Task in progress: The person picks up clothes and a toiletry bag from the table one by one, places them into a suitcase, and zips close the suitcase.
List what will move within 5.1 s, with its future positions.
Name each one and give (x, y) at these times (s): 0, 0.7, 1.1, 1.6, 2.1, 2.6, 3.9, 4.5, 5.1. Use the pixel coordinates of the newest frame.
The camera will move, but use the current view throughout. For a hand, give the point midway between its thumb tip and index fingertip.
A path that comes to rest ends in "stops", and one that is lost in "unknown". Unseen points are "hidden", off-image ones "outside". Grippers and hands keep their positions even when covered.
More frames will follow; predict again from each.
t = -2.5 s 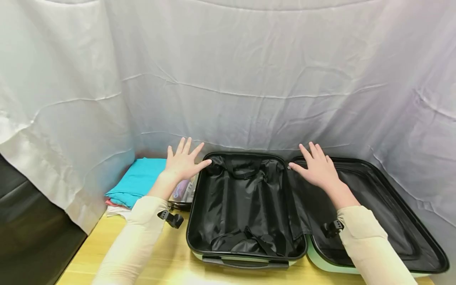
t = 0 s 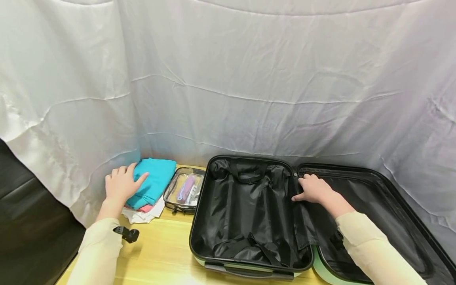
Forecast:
left hand: (142, 169) (146, 173) (146, 174) (150, 174) (151, 175) (151, 173) (149, 173) (150, 171) (147, 165)

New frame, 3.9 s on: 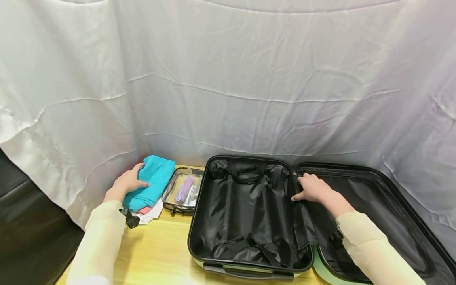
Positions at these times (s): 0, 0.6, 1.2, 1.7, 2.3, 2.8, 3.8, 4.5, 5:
folded turquoise garment: (149, 182) (148, 182) (145, 180) (138, 175) (144, 166) (153, 160) (180, 162) (202, 166) (214, 173)
left hand: (147, 174) (148, 171) (145, 166) (141, 162) (143, 154) (151, 148) (179, 149) (200, 151) (214, 158)

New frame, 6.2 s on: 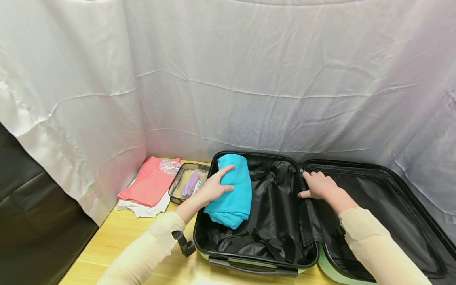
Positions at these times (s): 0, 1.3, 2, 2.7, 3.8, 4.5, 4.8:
folded turquoise garment: (231, 192) (231, 197) (231, 201) stops
left hand: (236, 175) (234, 185) (239, 201) (240, 203) (218, 191) (191, 175) (177, 170)

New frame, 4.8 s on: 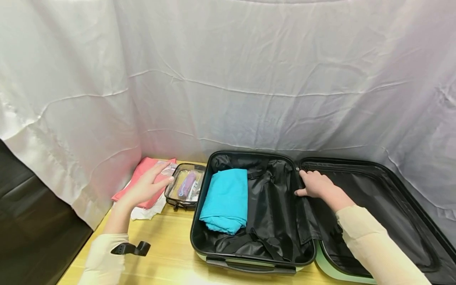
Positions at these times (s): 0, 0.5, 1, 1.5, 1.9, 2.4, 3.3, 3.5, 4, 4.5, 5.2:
left hand: (173, 170) (153, 167) (144, 169) (143, 168) (144, 168) (146, 171) (150, 171) (151, 174) stops

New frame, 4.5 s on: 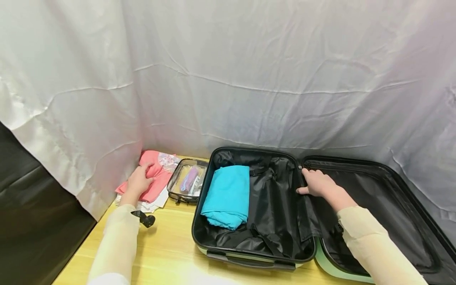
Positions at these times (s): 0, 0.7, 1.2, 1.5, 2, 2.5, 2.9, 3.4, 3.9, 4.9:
folded pink printed shirt: (151, 176) (151, 177) (151, 176) (151, 175) (153, 170) (153, 162) (156, 159) (168, 155) (182, 155) (214, 158)
left hand: (155, 170) (154, 169) (156, 170) (155, 166) (153, 159) (152, 151) (155, 148) (166, 145) (181, 142) (212, 143)

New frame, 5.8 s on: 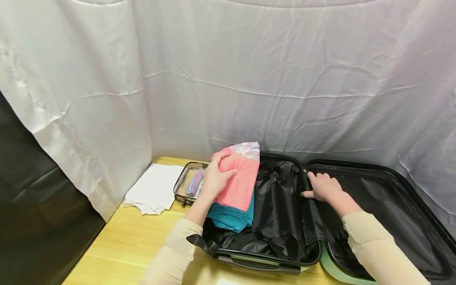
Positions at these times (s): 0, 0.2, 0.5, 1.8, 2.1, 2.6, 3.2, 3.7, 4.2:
folded pink printed shirt: (236, 176) (237, 180) (240, 186) (236, 192) stops
left hand: (235, 161) (238, 165) (244, 170) (236, 181) (237, 183) (237, 173) (253, 176) (250, 181) (251, 181)

